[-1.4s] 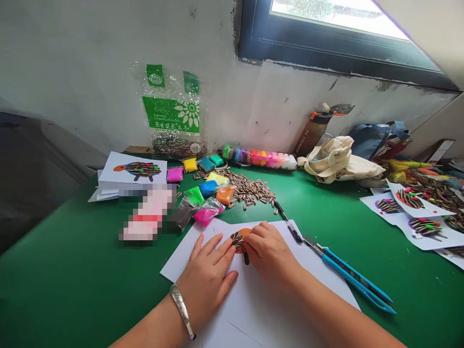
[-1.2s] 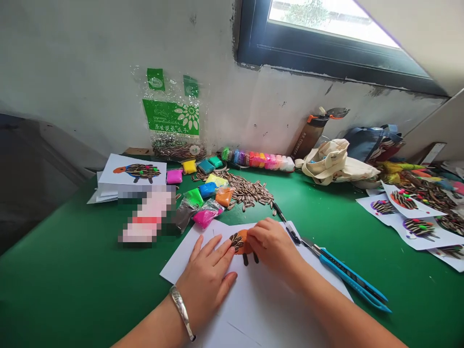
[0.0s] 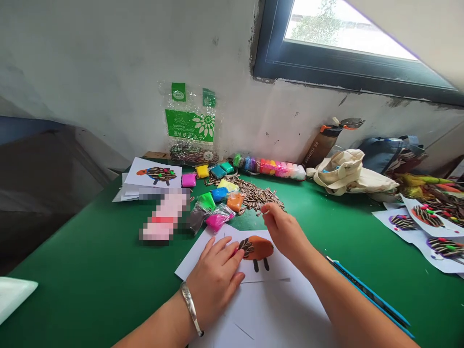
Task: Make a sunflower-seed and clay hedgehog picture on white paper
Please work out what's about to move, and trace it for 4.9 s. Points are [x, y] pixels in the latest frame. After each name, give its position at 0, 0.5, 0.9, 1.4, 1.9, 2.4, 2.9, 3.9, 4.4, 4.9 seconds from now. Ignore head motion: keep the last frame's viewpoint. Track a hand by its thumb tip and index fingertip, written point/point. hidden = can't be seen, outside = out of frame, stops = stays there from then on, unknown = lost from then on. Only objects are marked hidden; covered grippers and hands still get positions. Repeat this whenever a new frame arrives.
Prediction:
striped sunflower seed: [263, 214] [259, 253] [254, 248] [251, 248] [250, 249] [252, 249] [249, 246] hidden hidden hidden
striped sunflower seed: hidden hidden hidden hidden hidden hidden hidden [266, 210] [253, 236] [250, 238]
right hand: [267, 215]/[260, 212] [261, 254]/[254, 255] [259, 250]/[249, 255] [257, 251]/[249, 254] [254, 252]/[249, 258] [257, 251]/[256, 261] [257, 248]/[250, 255] [268, 212]/[264, 216] [260, 233]/[254, 238] [256, 233]/[252, 242]

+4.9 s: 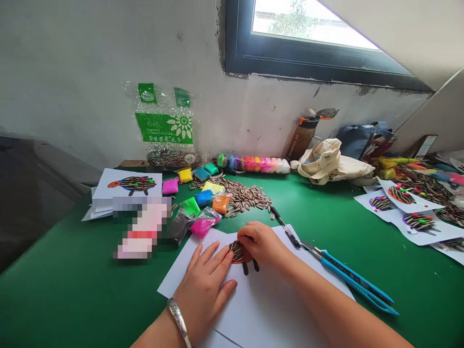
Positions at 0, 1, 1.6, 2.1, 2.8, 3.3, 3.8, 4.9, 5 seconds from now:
striped sunflower seed: hidden hidden hidden [251, 237] [240, 244] [245, 243] hidden hidden hidden
right hand: [243, 236]/[240, 245] [247, 236]/[245, 244] [247, 207]/[244, 209] [254, 231]/[249, 237] [246, 243]/[243, 251] [253, 242]/[251, 254] [262, 220]/[256, 225] [248, 244]/[245, 251] [247, 244]/[243, 251]

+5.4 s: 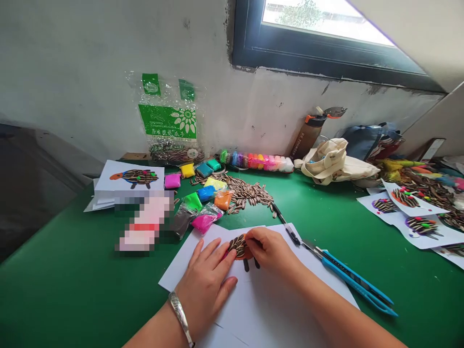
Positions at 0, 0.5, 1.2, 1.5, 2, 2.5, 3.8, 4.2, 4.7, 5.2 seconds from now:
right hand: [250, 240]/[248, 248] [250, 239]/[248, 245] [251, 243]/[249, 254] [261, 210]/[255, 211] [253, 205]/[249, 207] [238, 215]/[237, 217] [253, 247]/[243, 247] [251, 249]/[244, 257] [253, 248]/[242, 249] [250, 246]/[244, 252]

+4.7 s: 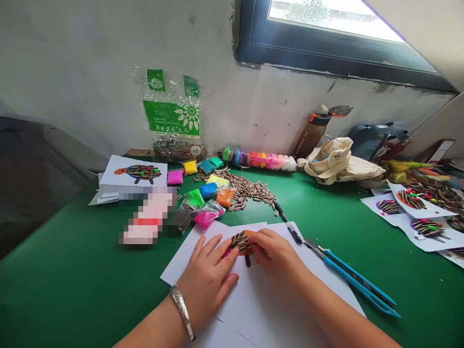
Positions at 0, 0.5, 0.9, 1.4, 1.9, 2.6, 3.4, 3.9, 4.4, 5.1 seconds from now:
striped sunflower seed: hidden hidden hidden hidden hidden [270, 207] [248, 245] stops
right hand: [255, 245]/[244, 245] [251, 242]/[245, 248] [255, 240]/[249, 244] [251, 243]/[247, 250] [282, 215]/[279, 219] [277, 215]/[272, 218] [253, 245]/[242, 247] [249, 245]/[250, 257] [256, 248]/[249, 253] [254, 249]/[246, 248]

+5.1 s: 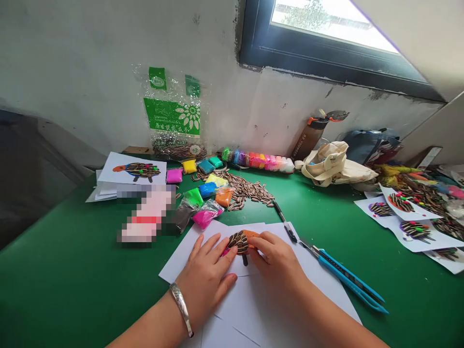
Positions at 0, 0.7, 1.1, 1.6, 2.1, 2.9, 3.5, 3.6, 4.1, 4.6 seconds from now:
striped sunflower seed: hidden hidden hidden hidden [251, 233] [241, 234] [247, 230] stops
left hand: [229, 271]/[239, 250] [229, 272]/[239, 248] [228, 272]/[238, 245] [228, 275]/[237, 247] [232, 266]/[237, 243] [229, 262]/[238, 261] [231, 268]/[238, 246] stops
right hand: [252, 248]/[244, 247] [252, 239]/[244, 240] [250, 199]/[243, 202] [240, 199]/[236, 201] [255, 235]/[251, 243] [250, 242]/[238, 245] [253, 229]/[246, 230] [253, 229]/[246, 232] [251, 226]/[244, 228] [250, 227]/[243, 230]

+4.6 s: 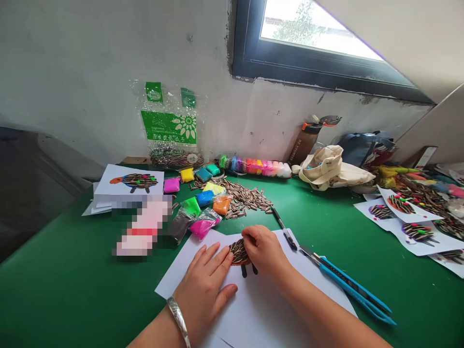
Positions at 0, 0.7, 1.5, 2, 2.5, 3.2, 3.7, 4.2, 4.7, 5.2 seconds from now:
left hand: [230, 282]/[236, 256] [233, 280]/[239, 255] [245, 274]/[244, 245] [245, 274]/[244, 245] [244, 275]/[246, 247] [231, 259]/[232, 240] [229, 259]/[232, 243] [227, 261]/[227, 246] [224, 271]/[228, 257] [225, 275]/[228, 259]
right hand: [248, 236]/[241, 239] [253, 239]/[244, 237] [249, 236]/[244, 241] [251, 231]/[246, 231] [241, 219]/[238, 222] [259, 238]/[252, 242] [262, 236]/[255, 242] [259, 242]/[251, 245] [241, 256]/[232, 259] [243, 262]/[233, 266]

